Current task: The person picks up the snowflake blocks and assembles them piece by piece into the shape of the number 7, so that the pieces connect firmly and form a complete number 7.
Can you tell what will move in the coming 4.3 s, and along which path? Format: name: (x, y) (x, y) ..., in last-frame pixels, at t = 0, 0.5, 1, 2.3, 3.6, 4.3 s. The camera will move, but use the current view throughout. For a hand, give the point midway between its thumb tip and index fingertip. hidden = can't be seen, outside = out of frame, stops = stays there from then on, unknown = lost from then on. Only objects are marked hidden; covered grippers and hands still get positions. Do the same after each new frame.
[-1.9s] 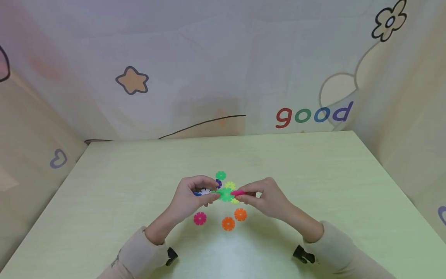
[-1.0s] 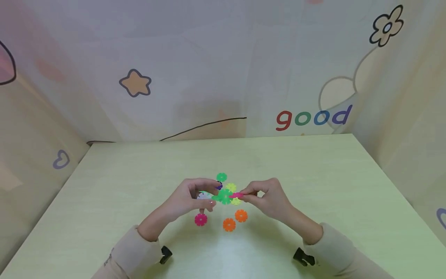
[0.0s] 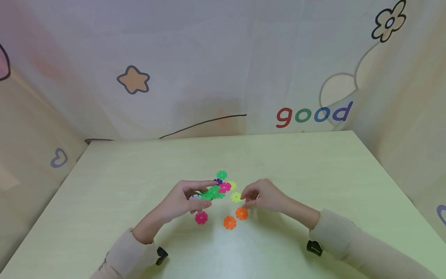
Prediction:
snowflake block chain: (205, 196) (206, 191) (207, 192) (210, 193) (214, 200) (214, 201)
pink snowflake block: (224, 188) (222, 182) (224, 181) (228, 184) (233, 193) (233, 194)
orange snowflake block: (242, 214) (242, 214) (244, 214) (248, 198) (247, 188) (246, 188)
left hand: (217, 189) (216, 185) (214, 185) (217, 183) (223, 195) (222, 196)
right hand: (244, 199) (243, 210) (246, 211) (247, 196) (246, 186) (245, 188)

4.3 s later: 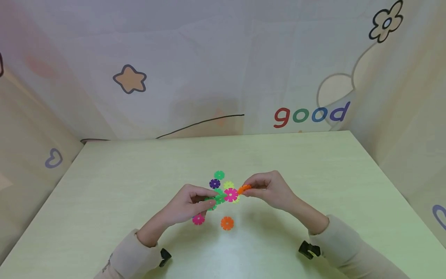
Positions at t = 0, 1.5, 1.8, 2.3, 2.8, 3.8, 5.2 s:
snowflake block chain: (211, 201) (215, 205) (217, 205) (219, 208) (216, 212) (206, 209) (209, 211)
pink snowflake block: (231, 195) (230, 189) (228, 188) (224, 190) (220, 194) (207, 189) (210, 191)
orange snowflake block: (244, 189) (236, 180) (233, 179) (227, 180) (222, 184) (208, 180) (211, 183)
yellow snowflake block: (235, 199) (235, 199) (235, 199) (235, 199) (235, 199) (235, 199) (237, 188)
left hand: (220, 197) (224, 195) (224, 196) (225, 188) (223, 185) (212, 181) (215, 183)
right hand: (243, 188) (238, 177) (237, 173) (233, 174) (230, 174) (236, 194) (236, 188)

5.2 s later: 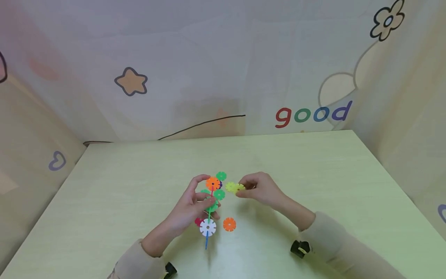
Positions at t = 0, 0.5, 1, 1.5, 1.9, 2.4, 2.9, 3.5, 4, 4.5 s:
snowflake block chain: (210, 212) (211, 213) (213, 214) (214, 215) (214, 217) (214, 215) (206, 213) (199, 208) stops
pink snowflake block: (212, 192) (213, 193) (215, 194) (217, 194) (218, 195) (217, 193) (208, 192) (201, 188) stops
orange snowflake block: (213, 184) (214, 184) (216, 186) (218, 186) (219, 188) (218, 185) (209, 184) (202, 180) stops
yellow snowflake block: (239, 188) (234, 187) (231, 186) (230, 186) (229, 187) (228, 185) (220, 184) (213, 179) stops
left hand: (217, 184) (219, 183) (221, 186) (222, 186) (222, 187) (222, 185) (214, 183) (207, 179) stops
right hand: (238, 189) (232, 188) (231, 186) (231, 188) (231, 190) (230, 187) (233, 184) (232, 181) (231, 184) (234, 184)

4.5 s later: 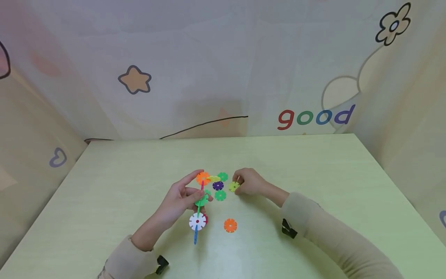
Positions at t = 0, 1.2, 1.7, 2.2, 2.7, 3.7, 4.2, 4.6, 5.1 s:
snowflake block chain: (199, 207) (204, 207) (207, 208) (209, 208) (210, 213) (212, 218) (213, 217) (210, 219) (198, 218)
pink snowflake block: (202, 186) (207, 186) (209, 187) (211, 188) (211, 193) (211, 198) (212, 196) (209, 199) (198, 198)
orange snowflake block: (203, 178) (207, 179) (209, 179) (212, 180) (212, 184) (211, 187) (212, 186) (210, 189) (199, 187)
yellow snowflake block: (214, 179) (219, 179) (221, 179) (222, 180) (221, 182) (221, 187) (220, 185) (219, 187) (208, 186)
yellow snowflake block: (234, 187) (240, 180) (237, 180) (234, 180) (233, 182) (232, 186) (231, 185) (229, 187) (219, 185)
left hand: (208, 178) (212, 179) (215, 180) (217, 180) (216, 177) (218, 185) (219, 184) (217, 187) (208, 184)
right hand: (236, 185) (240, 179) (236, 176) (234, 177) (233, 177) (231, 180) (230, 180) (230, 178) (233, 172)

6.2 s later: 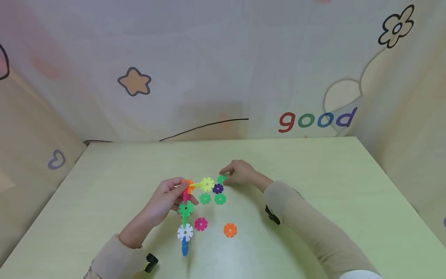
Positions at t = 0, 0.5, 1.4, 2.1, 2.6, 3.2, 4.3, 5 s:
snowflake block chain: (185, 217) (186, 217) (190, 218) (192, 219) (194, 220) (196, 222) (198, 222) (201, 224)
pink snowflake block: (186, 196) (186, 197) (190, 197) (193, 197) (195, 198) (198, 200) (200, 201) (202, 203)
orange snowflake block: (188, 186) (189, 187) (193, 187) (195, 187) (197, 188) (201, 190) (203, 191) (205, 193)
yellow snowflake block: (197, 185) (198, 185) (202, 186) (204, 186) (207, 188) (210, 190) (212, 191) (213, 192)
yellow snowflake block: (207, 184) (208, 184) (212, 186) (215, 186) (217, 187) (220, 189) (222, 191) (223, 193)
green snowflake block: (222, 180) (227, 179) (233, 180) (238, 187) (239, 190) (237, 191) stops
left hand: (197, 184) (198, 185) (201, 185) (204, 186) (206, 186) (209, 188) stops
right hand: (224, 176) (228, 177) (234, 176) (240, 183) (241, 188) (239, 189) (236, 192) (237, 193)

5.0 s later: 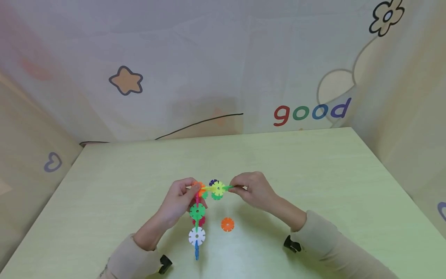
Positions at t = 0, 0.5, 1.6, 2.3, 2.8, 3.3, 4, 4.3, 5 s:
snowflake block chain: (197, 220) (195, 221) (186, 220) (183, 217) (182, 216) (182, 217) (183, 217) (182, 218) (186, 221)
pink snowflake block: (198, 199) (196, 200) (186, 198) (183, 196) (182, 195) (182, 195) (183, 196) (183, 197) (187, 200)
orange snowflake block: (200, 189) (198, 190) (189, 188) (185, 187) (185, 186) (184, 186) (186, 187) (186, 187) (190, 190)
yellow snowflake block: (208, 188) (207, 188) (198, 186) (194, 185) (192, 184) (192, 184) (194, 185) (194, 186) (199, 188)
yellow snowflake block: (218, 188) (218, 188) (208, 186) (204, 183) (202, 183) (202, 183) (204, 185) (204, 185) (209, 187)
green snowflake block: (228, 188) (227, 187) (218, 184) (214, 182) (213, 181) (213, 181) (215, 182) (215, 183) (219, 186)
orange snowflake block: (228, 225) (228, 225) (228, 225) (228, 225) (227, 225) (233, 218) (235, 208) (240, 196) (235, 186)
left hand: (207, 185) (206, 187) (198, 185) (194, 183) (193, 183) (193, 183) (194, 184) (194, 185) (198, 187)
right hand: (232, 188) (230, 187) (234, 193) (231, 215) (229, 220) (234, 213) (234, 203) (238, 193) (234, 183)

